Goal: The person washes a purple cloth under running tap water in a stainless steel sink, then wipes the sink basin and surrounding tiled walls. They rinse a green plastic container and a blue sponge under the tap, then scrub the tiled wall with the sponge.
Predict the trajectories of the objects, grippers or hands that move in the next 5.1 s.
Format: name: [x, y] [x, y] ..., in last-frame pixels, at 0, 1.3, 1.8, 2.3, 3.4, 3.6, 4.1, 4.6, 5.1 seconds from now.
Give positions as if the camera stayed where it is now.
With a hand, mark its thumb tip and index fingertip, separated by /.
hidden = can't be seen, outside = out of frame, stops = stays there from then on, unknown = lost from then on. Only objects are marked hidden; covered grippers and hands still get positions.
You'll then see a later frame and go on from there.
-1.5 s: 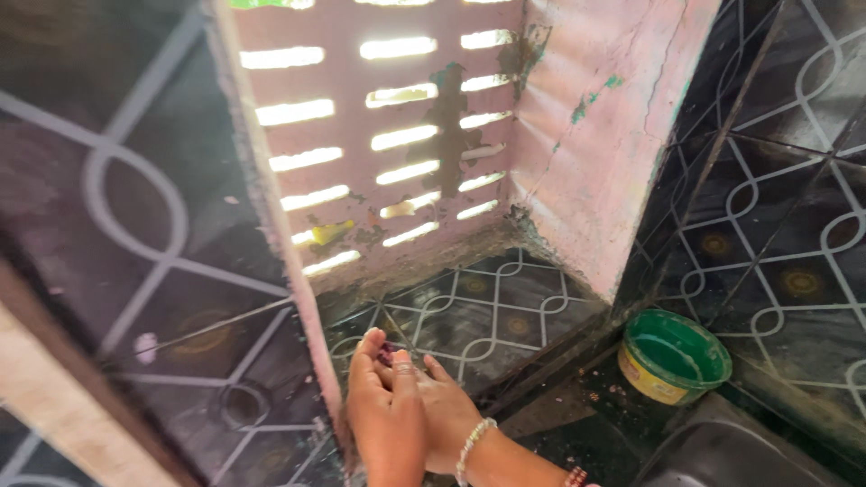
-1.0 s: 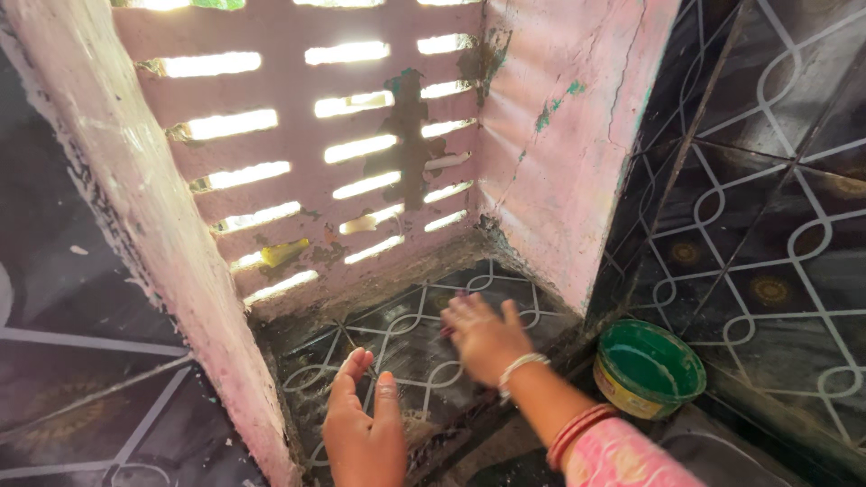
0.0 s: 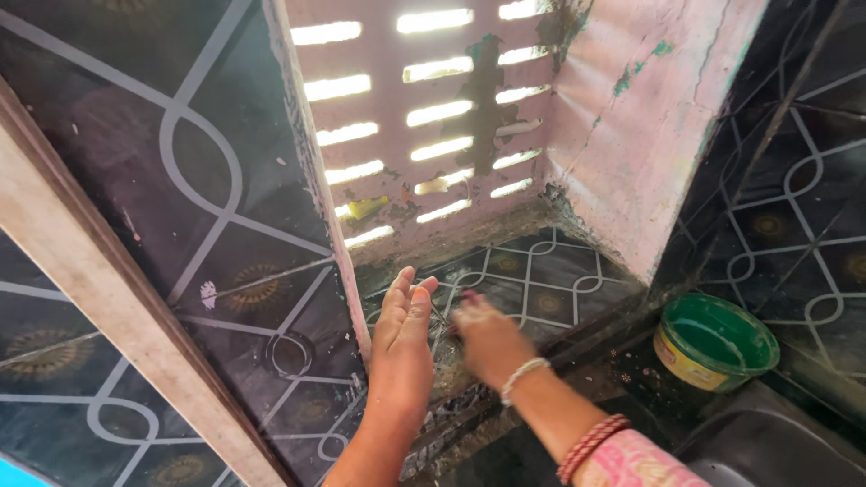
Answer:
purple lace cloth: [468, 299] [779, 471] outside outside outside outside outside outside outside
left hand: [419, 288]/[409, 266] [701, 419]/[693, 404] outside outside outside outside outside outside outside
right hand: [473, 332]/[460, 323] [792, 430]/[767, 417] outside outside outside outside outside outside outside

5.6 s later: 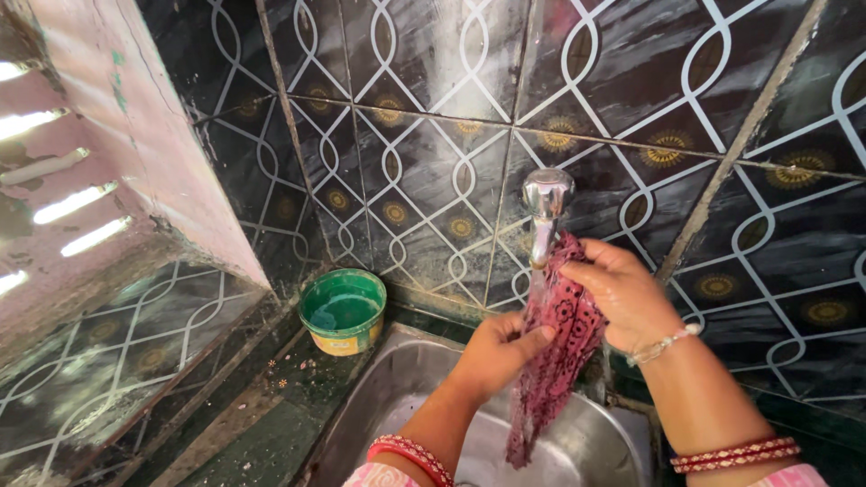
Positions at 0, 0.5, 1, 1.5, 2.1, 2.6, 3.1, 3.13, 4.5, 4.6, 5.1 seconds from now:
purple lace cloth: [558, 338] [532, 334] [505, 370] [491, 369] [449, 336] [510, 361] [512, 370] [509, 372] [513, 330] [495, 316] [539, 364]
left hand: [549, 335]/[557, 339] [553, 346]/[553, 337] [515, 306]/[521, 311] [454, 278]/[463, 282] [519, 291]/[513, 304] [487, 311]/[521, 347] [470, 327]/[468, 335] [471, 326]/[466, 334] [517, 316]/[508, 304] [501, 327]/[495, 311] [536, 339]/[544, 322]
right hand: [565, 267]/[551, 257] [525, 280]/[519, 269] [519, 311]/[498, 324] [505, 376]/[497, 370] [505, 360]/[511, 358] [518, 300]/[508, 302] [534, 335]/[553, 342] [532, 339]/[549, 345] [542, 337]/[556, 310] [526, 336]/[523, 329] [565, 214]/[545, 171]

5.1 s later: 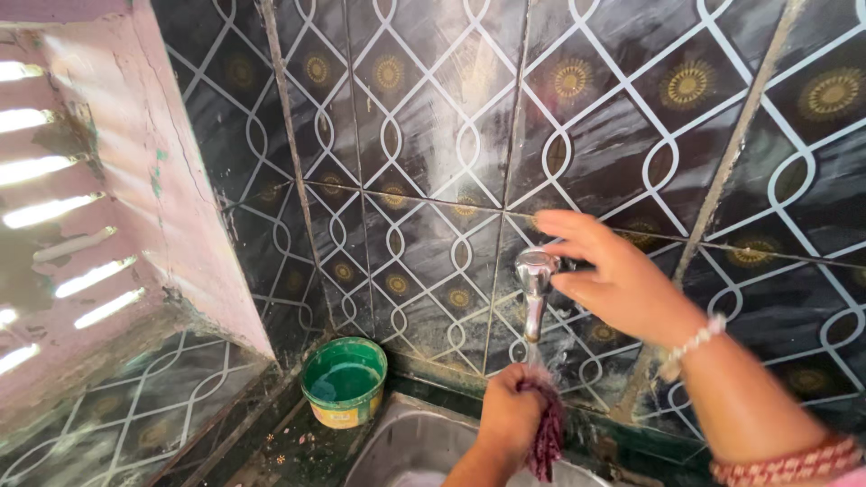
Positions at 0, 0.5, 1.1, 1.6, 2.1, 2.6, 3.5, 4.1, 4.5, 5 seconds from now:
purple lace cloth: [545, 426] [507, 450] [475, 471] [431, 476] [460, 478] [455, 486] outside outside outside outside
left hand: [541, 401]/[549, 383] [507, 412]/[515, 393] [471, 427]/[478, 408] [393, 404]/[397, 421] [425, 463]/[429, 430] outside outside outside outside outside
right hand: [563, 282]/[544, 244] [522, 279]/[525, 258] [509, 282]/[526, 266] [510, 408]/[537, 318] [482, 482]/[469, 468] [504, 486]/[472, 458] outside outside outside outside

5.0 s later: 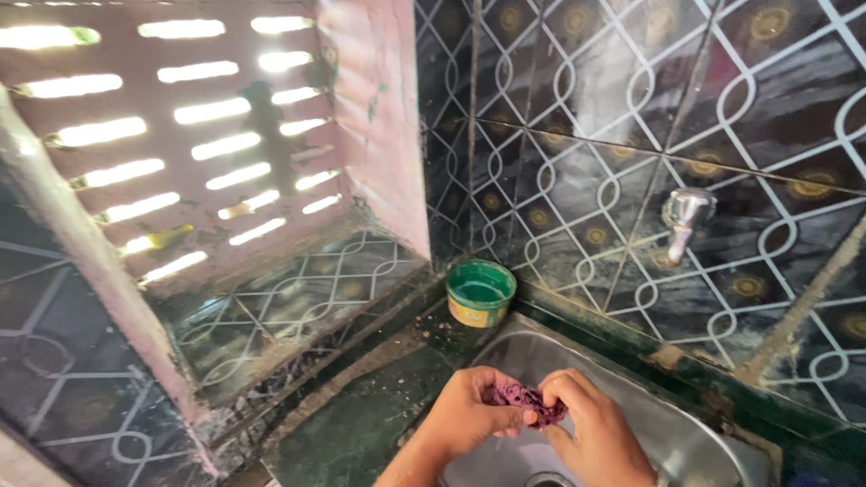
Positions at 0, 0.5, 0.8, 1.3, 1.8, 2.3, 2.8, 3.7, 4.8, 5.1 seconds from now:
purple lace cloth: [528, 400] [465, 373] [389, 328] [222, 364] [196, 336] [246, 285] [315, 259] [416, 330] [357, 281] [309, 308]
left hand: [527, 419]/[520, 398] [434, 383]/[434, 361] [351, 374]/[354, 351] [254, 348]/[248, 316] [251, 321]/[225, 300] [256, 311]/[226, 302] [264, 306]/[231, 298] [258, 301]/[226, 292] [238, 305]/[220, 290] [236, 298]/[219, 283]
right hand: [546, 426]/[547, 403] [495, 365]/[497, 345] [410, 300]/[406, 287] [256, 380]/[239, 376] [224, 368]/[195, 345] [257, 309]/[247, 288] [321, 268]/[314, 250] [417, 296]/[427, 302] [323, 302]/[341, 271] [259, 355]/[262, 313]

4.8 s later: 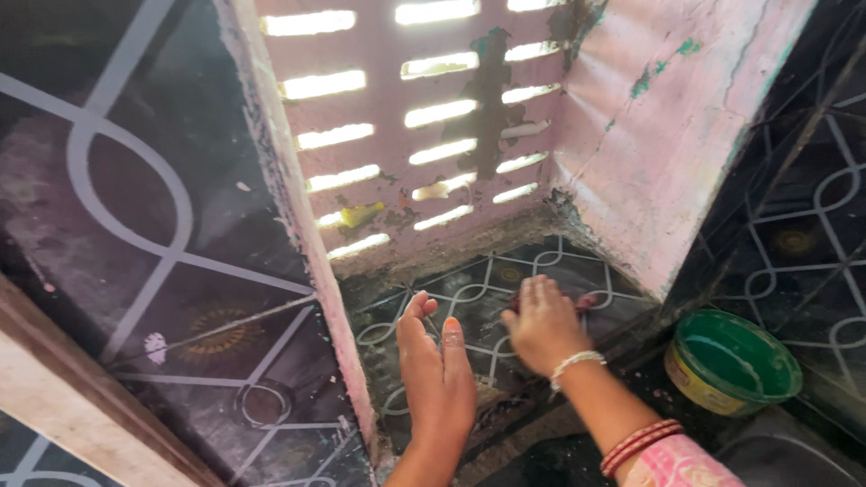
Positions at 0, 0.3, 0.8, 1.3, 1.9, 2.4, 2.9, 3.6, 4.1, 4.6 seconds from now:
purple lace cloth: [552, 298] [504, 329] [396, 428] [561, 482] outside outside outside outside outside outside
left hand: [448, 324]/[423, 296] [455, 320]/[428, 290] [460, 324]/[431, 288] [451, 383]/[447, 351] outside outside outside outside outside outside
right hand: [506, 314]/[530, 279] [441, 373]/[448, 320] [404, 444]/[386, 408] [581, 469]/[555, 435] outside outside outside outside outside outside

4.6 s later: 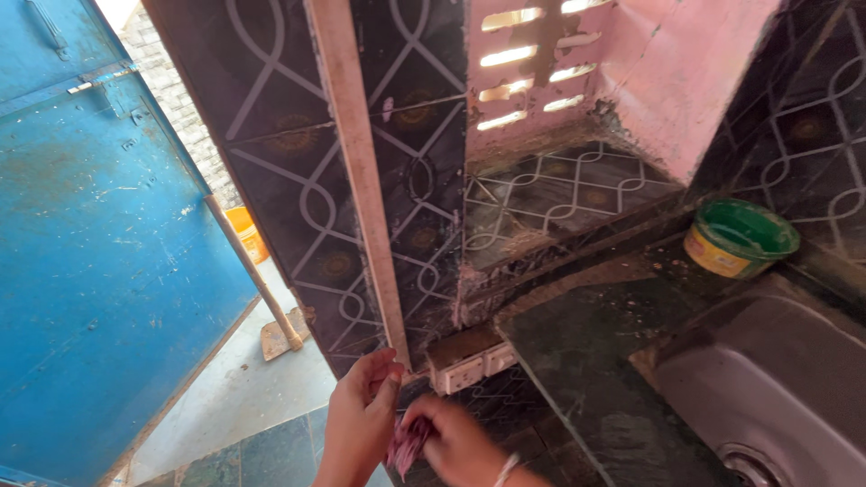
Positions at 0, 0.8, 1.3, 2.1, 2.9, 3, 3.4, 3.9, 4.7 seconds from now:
purple lace cloth: [407, 442] [801, 393] outside outside outside outside outside outside outside
left hand: [394, 377]/[392, 355] [741, 347]/[744, 347] outside outside outside outside outside outside outside
right hand: [421, 437]/[403, 426] outside/[829, 350] outside outside outside outside outside outside outside

